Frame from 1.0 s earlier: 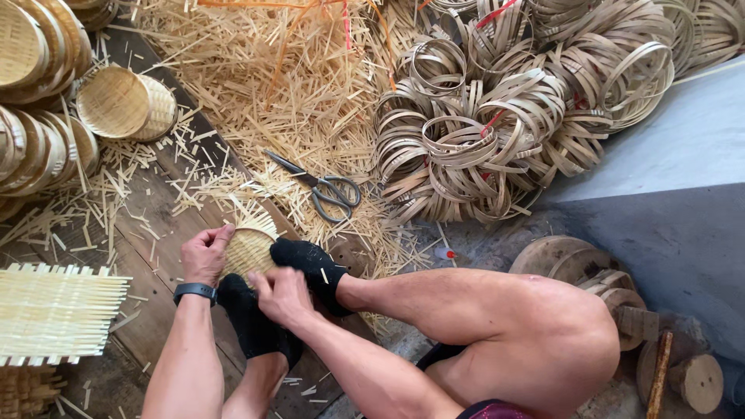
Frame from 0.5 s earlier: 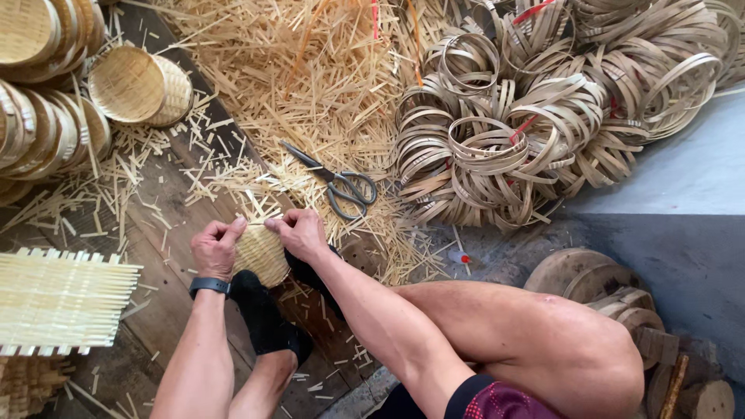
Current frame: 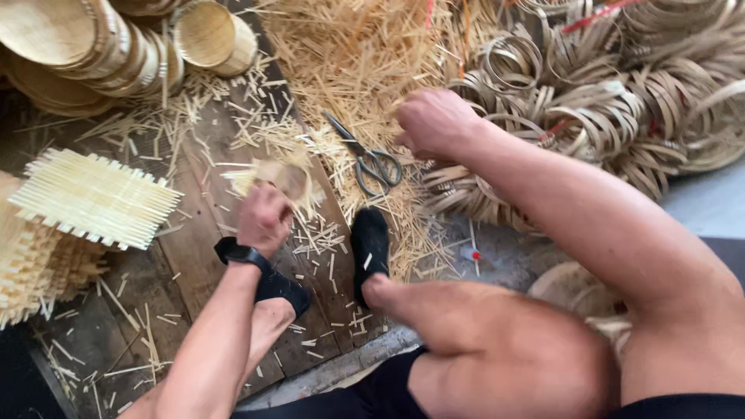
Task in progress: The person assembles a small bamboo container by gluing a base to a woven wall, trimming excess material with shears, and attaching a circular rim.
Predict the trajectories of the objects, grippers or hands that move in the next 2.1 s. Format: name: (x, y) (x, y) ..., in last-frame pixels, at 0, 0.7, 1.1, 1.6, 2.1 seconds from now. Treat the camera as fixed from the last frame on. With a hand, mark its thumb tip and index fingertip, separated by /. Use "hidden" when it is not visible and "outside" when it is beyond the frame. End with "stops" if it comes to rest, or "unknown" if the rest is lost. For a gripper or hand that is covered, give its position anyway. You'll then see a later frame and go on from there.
small woven bamboo piece on round wooden mold: (279, 184) (281, 179) (294, 190) stops
metal shears with grey loop handles: (362, 154) (370, 166) (421, 228) (463, 191) (469, 194)
left hand: (287, 213)/(286, 210) (297, 193)/(279, 167) (304, 197)/(292, 171) stops
right hand: (398, 144)/(416, 135) (381, 189)/(391, 168) (407, 234)/(406, 247) (473, 170)/(453, 191) (467, 178)/(460, 201)

